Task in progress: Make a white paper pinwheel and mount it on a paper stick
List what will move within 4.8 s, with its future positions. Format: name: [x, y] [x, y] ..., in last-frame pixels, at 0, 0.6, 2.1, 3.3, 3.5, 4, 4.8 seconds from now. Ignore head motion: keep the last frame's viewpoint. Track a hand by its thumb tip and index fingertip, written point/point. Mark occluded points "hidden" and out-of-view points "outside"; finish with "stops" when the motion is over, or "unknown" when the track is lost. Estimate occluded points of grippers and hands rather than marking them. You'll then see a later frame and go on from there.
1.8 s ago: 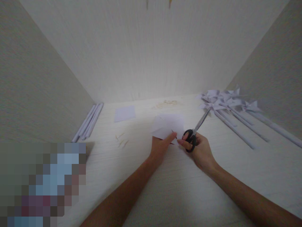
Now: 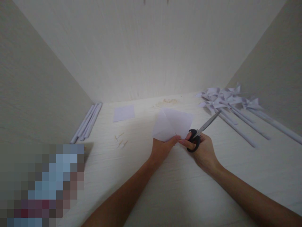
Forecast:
black-handled scissors: [199, 132] [186, 130] [175, 145] [193, 127] [205, 126] [198, 129] [193, 132]
white paper square with diagonal slits: [172, 125] [157, 122] [148, 121] [155, 115] [170, 119] [172, 124] [169, 123]
left hand: [179, 135]/[176, 130] [165, 127]/[163, 127] [157, 123]/[156, 123] [162, 126]/[161, 125] [170, 133]/[170, 133] [165, 127]/[164, 130] [175, 132]/[171, 130]
right hand: [180, 141]/[187, 140] [179, 139]/[179, 140] [173, 153]/[183, 162] [188, 129]/[187, 136] [189, 129]/[192, 132] [181, 137]/[188, 138] [177, 143]/[183, 142]

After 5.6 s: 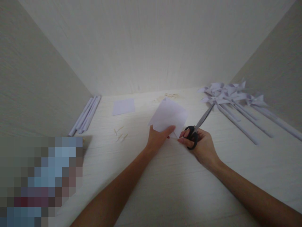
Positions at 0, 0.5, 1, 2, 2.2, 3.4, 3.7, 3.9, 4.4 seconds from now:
black-handled scissors: [196, 128] [197, 128] [196, 127] [176, 141] [176, 141] [176, 140] [175, 140] [175, 143] [202, 123]
white paper square with diagonal slits: [168, 117] [171, 118] [172, 119] [145, 113] [146, 113] [147, 113] [147, 113] [147, 114] [167, 110]
left hand: [175, 126]/[171, 125] [176, 127]/[173, 128] [178, 128]/[174, 128] [155, 115]/[155, 115] [157, 116]/[156, 115] [158, 116]/[157, 116] [158, 117]/[157, 116] [158, 116]/[156, 116] [168, 121]/[167, 122]
right hand: [178, 138]/[185, 138] [178, 137]/[185, 138] [179, 136]/[186, 138] [173, 149]/[181, 157] [173, 149]/[181, 157] [173, 149]/[182, 156] [173, 149]/[182, 156] [172, 153]/[182, 158] [186, 129]/[190, 131]

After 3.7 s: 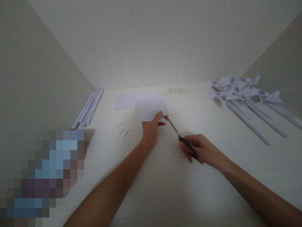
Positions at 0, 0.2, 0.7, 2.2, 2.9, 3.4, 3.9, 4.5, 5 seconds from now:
black-handled scissors: [180, 137] [179, 140] [210, 120] [200, 123] [203, 123] stops
white paper square with diagonal slits: [151, 108] [150, 108] [172, 105] [172, 114] [179, 114] stops
left hand: [162, 111]/[161, 111] [162, 111]/[160, 111] [172, 116]/[171, 117] [180, 122]/[177, 125] [184, 125]/[181, 129] [183, 124]/[179, 128] [184, 125]/[181, 125] stops
right hand: [177, 145]/[186, 153] [176, 150]/[187, 156] [192, 126]/[196, 127] [184, 137]/[188, 134] [185, 135]/[191, 133] [184, 135]/[190, 132] [185, 136]/[191, 132] [185, 134]/[192, 130] [185, 132]/[192, 130]

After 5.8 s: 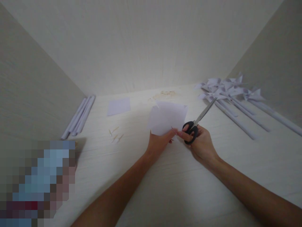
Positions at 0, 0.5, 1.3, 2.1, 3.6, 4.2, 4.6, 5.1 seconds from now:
black-handled scissors: [195, 124] [179, 133] [174, 139] [175, 138] hidden [150, 98] [152, 101] [152, 101]
white paper square with diagonal slits: [168, 119] [145, 111] [146, 112] [144, 112] [150, 113] [149, 113] [141, 121] [147, 132]
left hand: [176, 129]/[173, 131] [156, 115]/[156, 115] [157, 116]/[158, 117] [155, 115]/[155, 116] [160, 118]/[163, 120] [159, 118]/[162, 121] [153, 124]/[155, 125] [158, 135]/[160, 141]
right hand: [177, 133]/[184, 131] [173, 143]/[175, 147] [172, 148]/[181, 157] [172, 147]/[180, 154] unknown

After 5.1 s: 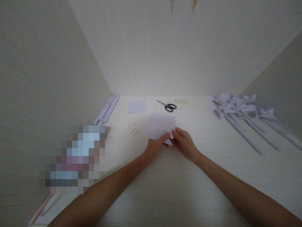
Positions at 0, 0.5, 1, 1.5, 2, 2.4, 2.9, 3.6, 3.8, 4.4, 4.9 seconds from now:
white paper square with diagonal slits: [161, 128] [160, 127] [157, 127] [151, 127] [159, 127] [149, 125] [161, 129] [168, 120] [162, 122] [155, 126] [151, 125]
left hand: [170, 132]/[171, 137] [168, 132]/[169, 137] [165, 131]/[165, 134] [161, 129]/[160, 131] [166, 133]/[169, 140] [160, 129]/[160, 134] [169, 134]/[169, 141] [162, 128]/[161, 129] [164, 128]/[162, 130] [166, 130]/[163, 131] [164, 129]/[159, 127]
right hand: [172, 130]/[172, 136] [170, 134]/[171, 137] [168, 142]/[171, 140] [169, 142]/[170, 142] [168, 138]/[170, 141] [167, 141]/[169, 142] [178, 131]/[181, 133] [179, 128]/[182, 130] [173, 132]/[175, 132] [166, 137]/[168, 139] [166, 138]/[167, 140]

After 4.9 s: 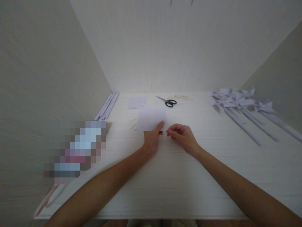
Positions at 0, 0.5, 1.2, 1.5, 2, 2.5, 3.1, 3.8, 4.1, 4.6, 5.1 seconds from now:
white paper square with diagonal slits: [152, 119] [155, 119] [155, 118] [154, 118] [154, 118] [164, 119] [168, 117] [162, 118] [160, 118] [160, 119] [158, 121]
left hand: [164, 122]/[159, 121] [167, 123]/[162, 125] [167, 124]/[162, 124] [165, 122]/[160, 122] [165, 122]/[160, 121] [174, 128]/[170, 127] [164, 122]/[163, 123] [167, 123]/[162, 119] [166, 123]/[164, 122] stops
right hand: [167, 131]/[168, 133] [169, 129]/[168, 131] [168, 131]/[168, 131] [167, 132]/[168, 132] [167, 132]/[168, 132] [174, 125]/[174, 125] [170, 128]/[172, 132] [172, 126]/[170, 131] [171, 126]/[171, 132] [168, 133]/[169, 135] [168, 133]/[169, 133]

